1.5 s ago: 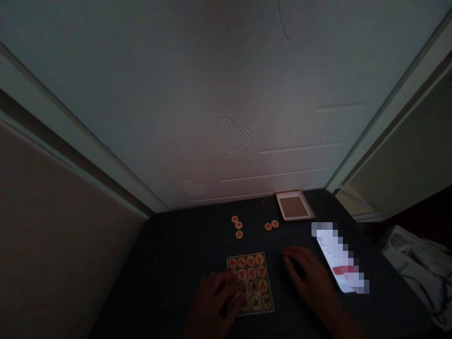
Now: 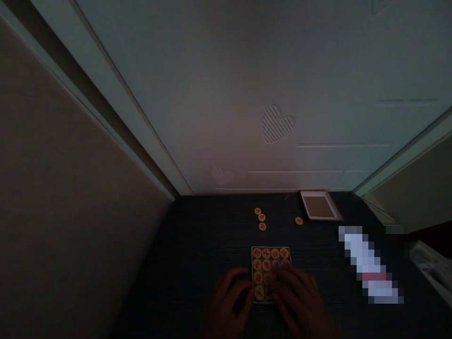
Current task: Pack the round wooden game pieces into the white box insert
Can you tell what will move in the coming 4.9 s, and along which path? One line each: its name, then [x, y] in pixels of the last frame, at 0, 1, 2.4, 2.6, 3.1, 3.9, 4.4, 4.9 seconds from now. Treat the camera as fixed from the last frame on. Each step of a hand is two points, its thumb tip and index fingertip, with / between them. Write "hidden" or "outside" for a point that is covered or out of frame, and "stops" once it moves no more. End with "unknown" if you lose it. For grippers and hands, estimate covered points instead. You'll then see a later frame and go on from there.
round wooden game piece: [299, 221] [305, 265] [303, 238] stops
round wooden game piece: [262, 218] [258, 223] [276, 259] [288, 278] stops
round wooden game piece: [258, 211] [258, 211] [258, 211] [258, 211] [258, 211] [258, 211] [263, 232] [266, 289]
left hand: [248, 290]/[253, 285] [261, 227]/[264, 227] [275, 263]/[277, 260] [277, 291]/[284, 288] [268, 283]/[271, 275] [253, 245]/[256, 238] [264, 240]/[265, 237] [260, 302]/[269, 293]
right hand: [280, 297]/[271, 285] [311, 279]/[305, 268] [321, 283]/[319, 268] [328, 296]/[324, 282] [292, 301]/[284, 289] [309, 278]/[305, 266] [310, 256]/[306, 244] [304, 250]/[301, 241]

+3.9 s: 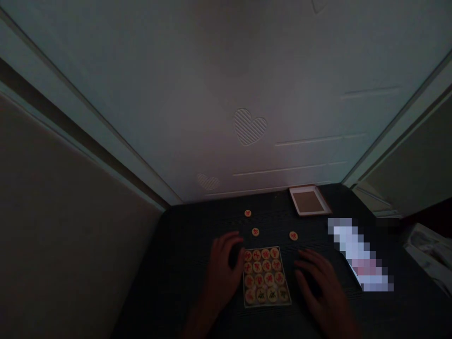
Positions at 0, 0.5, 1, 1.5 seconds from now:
round wooden game piece: [294, 235] [294, 235] [293, 237] [274, 295]
round wooden game piece: [248, 213] [251, 235] [257, 292] [260, 296]
left hand: [241, 249]/[244, 241] [252, 243]/[253, 239] [251, 306]/[260, 297] [248, 301]/[252, 284]
right hand: [299, 277]/[295, 265] [300, 253]/[295, 241] [294, 248]/[291, 239] [284, 313]/[279, 299]

